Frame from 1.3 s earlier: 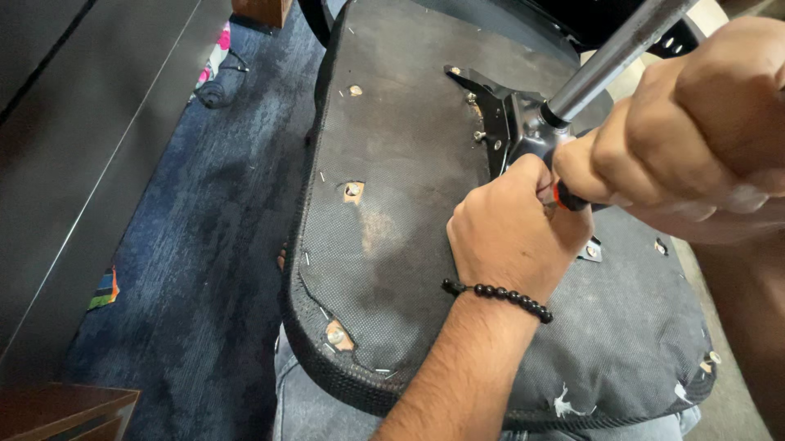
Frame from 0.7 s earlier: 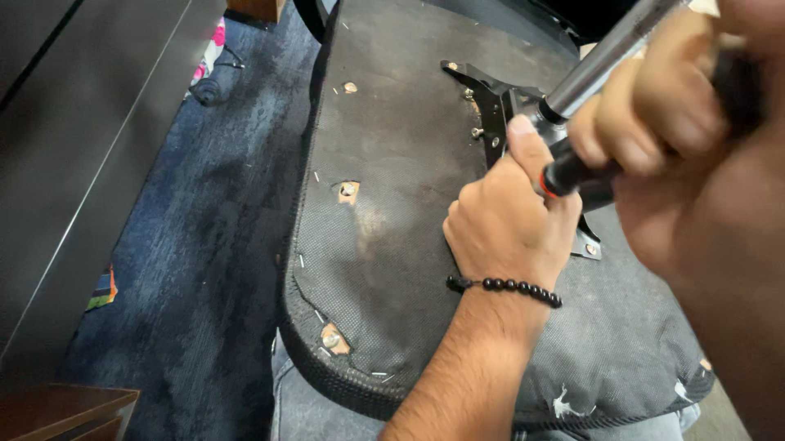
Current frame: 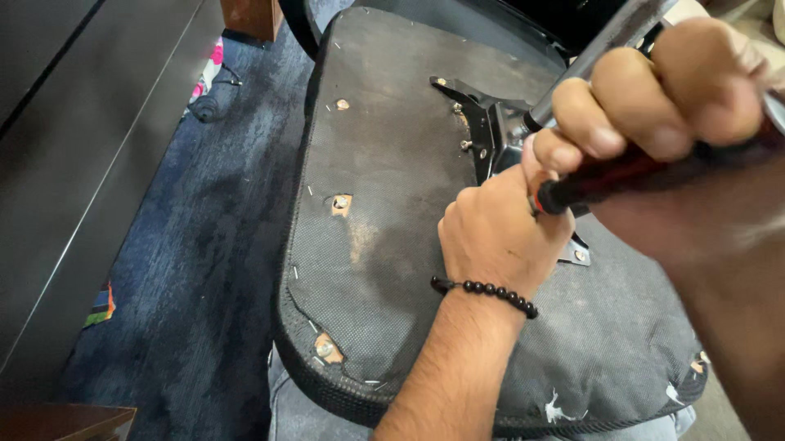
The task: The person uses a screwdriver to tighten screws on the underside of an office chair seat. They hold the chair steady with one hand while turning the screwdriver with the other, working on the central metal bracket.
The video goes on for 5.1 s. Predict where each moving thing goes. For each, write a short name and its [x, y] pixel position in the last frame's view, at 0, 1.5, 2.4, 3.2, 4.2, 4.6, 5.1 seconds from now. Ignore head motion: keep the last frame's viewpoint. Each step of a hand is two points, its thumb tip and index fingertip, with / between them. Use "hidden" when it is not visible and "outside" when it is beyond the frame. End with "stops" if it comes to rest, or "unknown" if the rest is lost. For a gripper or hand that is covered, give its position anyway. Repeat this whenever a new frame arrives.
red and black screwdriver: [601, 179] [641, 148] [627, 150] [597, 137] [592, 129] [588, 135] [592, 150]
left hand: [542, 156]/[536, 204] [547, 175]/[539, 189] [546, 162]/[534, 197] [536, 181]/[521, 193] [533, 141]/[530, 190] [537, 146]/[534, 190] [550, 148]/[540, 186]
right hand: [759, 93]/[725, 143] outside/[662, 162] [768, 114]/[637, 165] [652, 65]/[609, 106] [642, 84]/[599, 82] [615, 105]/[588, 56] [597, 97]/[617, 116]

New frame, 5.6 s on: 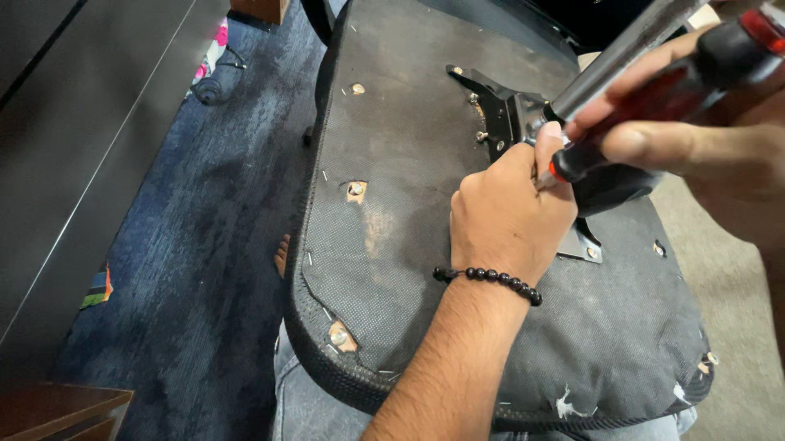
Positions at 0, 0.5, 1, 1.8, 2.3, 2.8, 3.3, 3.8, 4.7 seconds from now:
red and black screwdriver: [626, 120] [612, 105] [613, 106] [605, 115] [612, 108] [608, 103] [606, 107] [602, 109] [605, 117]
left hand: [556, 129]/[543, 182] [558, 121]/[542, 177] [561, 124]/[543, 182] [548, 135]/[534, 174] [544, 135]/[530, 174] [542, 138]/[530, 173] [542, 132]/[532, 177] [551, 132]/[533, 175] [553, 136]/[532, 176]
right hand: [619, 136]/[623, 82] [688, 101]/[677, 14] [680, 102]/[654, 33] [655, 77]/[644, 53] [666, 90]/[673, 17] [680, 94]/[691, 23] [667, 103]/[633, 63] [641, 88]/[618, 97] [651, 92]/[632, 91]

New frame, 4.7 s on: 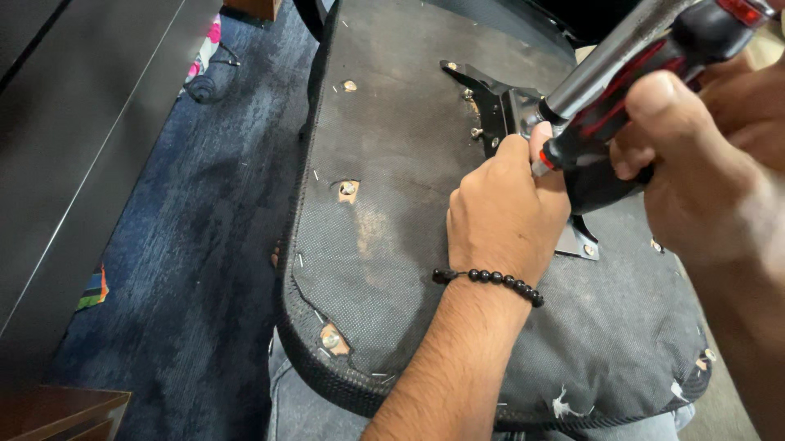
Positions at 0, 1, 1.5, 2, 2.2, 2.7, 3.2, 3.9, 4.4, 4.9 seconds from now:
left hand: [552, 133]/[530, 174] [557, 136]/[531, 173] [554, 135]/[531, 175] [555, 139]/[530, 172] [554, 136]/[531, 174] [552, 136]/[531, 176] [549, 140]/[528, 176] [543, 148]/[522, 174] [548, 159]/[527, 182] [545, 147]/[524, 178]
right hand: [651, 86]/[631, 86] [680, 110]/outside [665, 89]/outside [668, 86]/[611, 94] [650, 81]/[609, 97] [689, 93]/[629, 111] [723, 82]/[645, 76] [650, 97]/[718, 23] [673, 91]/outside [679, 95]/[630, 83]

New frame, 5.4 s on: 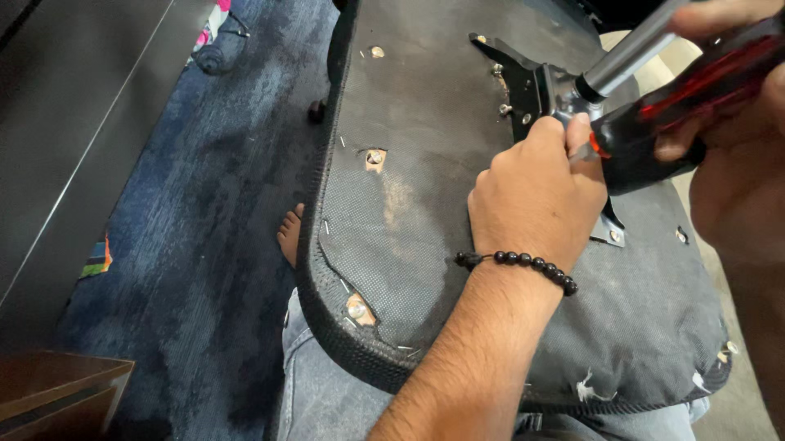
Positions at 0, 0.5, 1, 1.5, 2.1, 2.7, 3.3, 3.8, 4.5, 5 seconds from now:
red and black screwdriver: [662, 110] [663, 120] [663, 107] [645, 94] [653, 109] [655, 97] [650, 98] [650, 106] [655, 109] [660, 102]
right hand: [716, 95]/[667, 102] [755, 105]/[698, 100] [773, 80]/[701, 82] [746, 73]/[684, 87] [736, 81]/[687, 131] [748, 80]/[687, 105] [730, 77]/[673, 92] [753, 73]/[697, 126] outside/[694, 77] [778, 77]/[679, 84]

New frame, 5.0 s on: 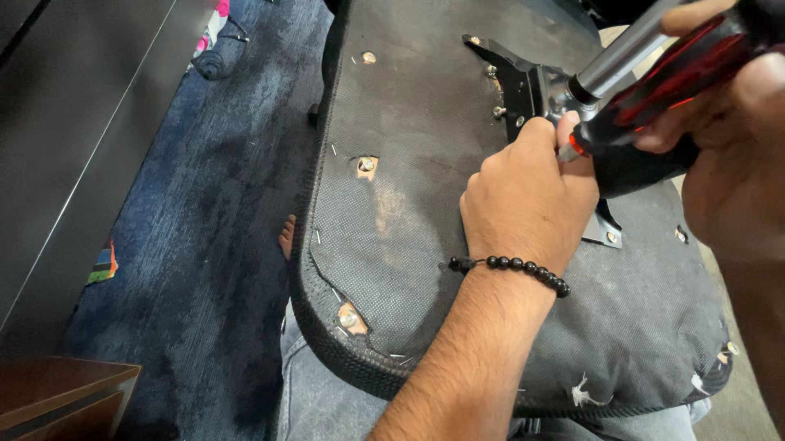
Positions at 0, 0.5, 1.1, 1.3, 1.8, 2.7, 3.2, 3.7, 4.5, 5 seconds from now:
red and black screwdriver: [645, 103] [644, 111] [641, 119] [645, 104] [636, 103] [634, 101] [629, 106] [633, 110] [606, 101] [612, 117]
left hand: [581, 121]/[555, 165] [580, 120]/[556, 160] [580, 120]/[556, 166] [578, 121]/[555, 163] [579, 122]/[554, 157] [564, 120]/[544, 154] [539, 183]/[527, 171] [536, 185]/[523, 194] [521, 223]/[514, 165] [531, 234]/[535, 197]
right hand: [762, 77]/[665, 83] [725, 75]/[668, 123] [706, 87]/[682, 100] [732, 94]/[669, 70] [724, 82]/[683, 74] [730, 71]/[661, 116] [710, 85]/[644, 61] [665, 100]/[675, 33] [575, 174]/[556, 129] [554, 182]/[590, 153]

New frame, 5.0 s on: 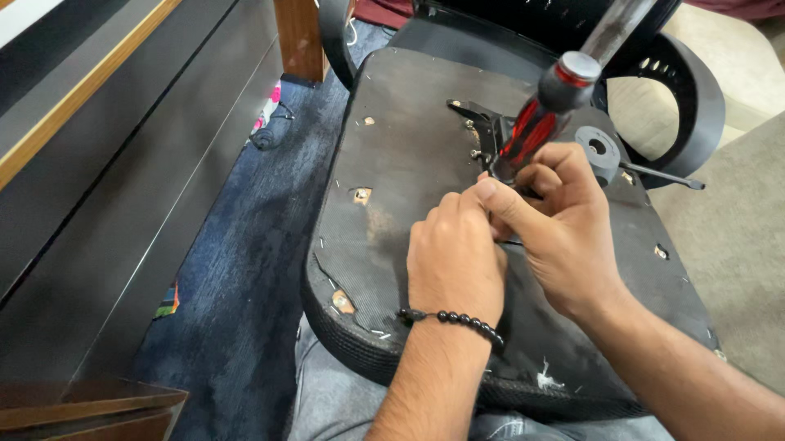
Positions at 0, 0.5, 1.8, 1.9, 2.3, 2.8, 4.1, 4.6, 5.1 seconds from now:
red and black screwdriver: [527, 137] [537, 131] [544, 134] [541, 134] [546, 137] [539, 125] [554, 135] [552, 130] [527, 120]
left hand: [489, 235]/[489, 205] [482, 221]/[484, 214] [475, 204]/[468, 213] [474, 198]/[467, 213] [482, 203]/[465, 205] [468, 199]/[465, 214] [477, 213]/[470, 204] [484, 220]/[463, 204] [465, 211]/[464, 215]
right hand: [492, 188]/[520, 166] [520, 173]/[523, 153] [480, 192]/[479, 184] [480, 193]/[479, 185] [490, 190]/[478, 180] [487, 185]/[486, 170] [489, 191]/[478, 180] [489, 188]/[491, 179] [482, 184]/[479, 172]

